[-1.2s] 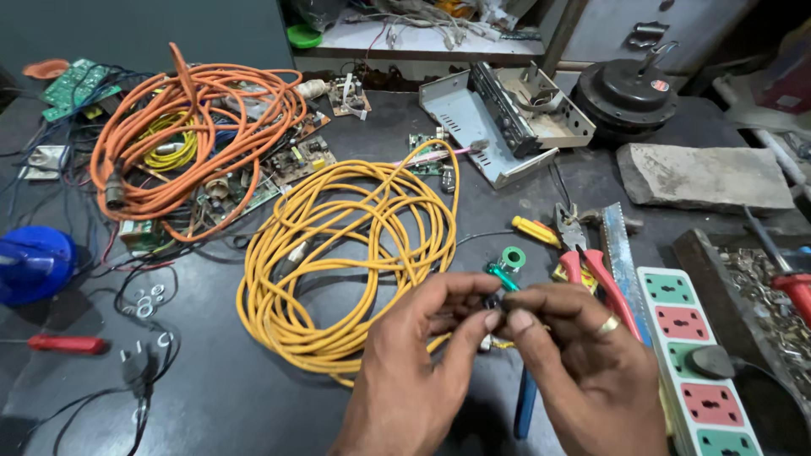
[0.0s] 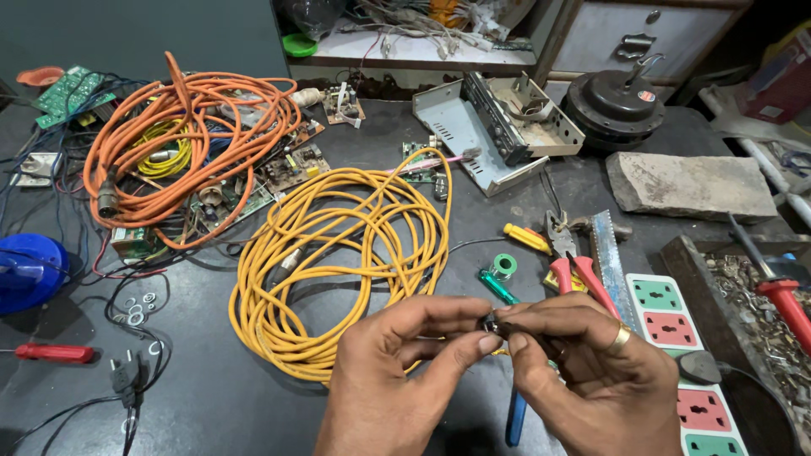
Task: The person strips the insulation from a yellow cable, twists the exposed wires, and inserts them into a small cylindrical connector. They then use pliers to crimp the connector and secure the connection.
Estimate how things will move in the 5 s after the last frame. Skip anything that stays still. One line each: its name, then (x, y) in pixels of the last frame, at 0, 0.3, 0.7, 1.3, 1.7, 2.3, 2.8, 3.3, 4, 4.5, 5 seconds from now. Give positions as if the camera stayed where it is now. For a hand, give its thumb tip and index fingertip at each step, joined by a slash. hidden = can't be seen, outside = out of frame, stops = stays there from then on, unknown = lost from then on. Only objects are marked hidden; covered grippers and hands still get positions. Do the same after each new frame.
left hand: (481, 342)/(481, 311) (481, 340)/(481, 315) (483, 342)/(488, 321) (481, 342)/(485, 320) (483, 342)/(484, 322) (481, 343)/(486, 290) (475, 322)/(483, 286) (476, 322)/(487, 289) (476, 324)/(486, 294) stops
right hand: (518, 344)/(516, 318) (519, 342)/(517, 316) (520, 349)/(516, 323) (521, 350)/(515, 330) (531, 343)/(524, 320) (544, 325)/(530, 304) (544, 323)/(535, 303) (530, 335)/(526, 313) (526, 333)/(527, 313) (523, 345)/(517, 320) (524, 334)/(523, 317)

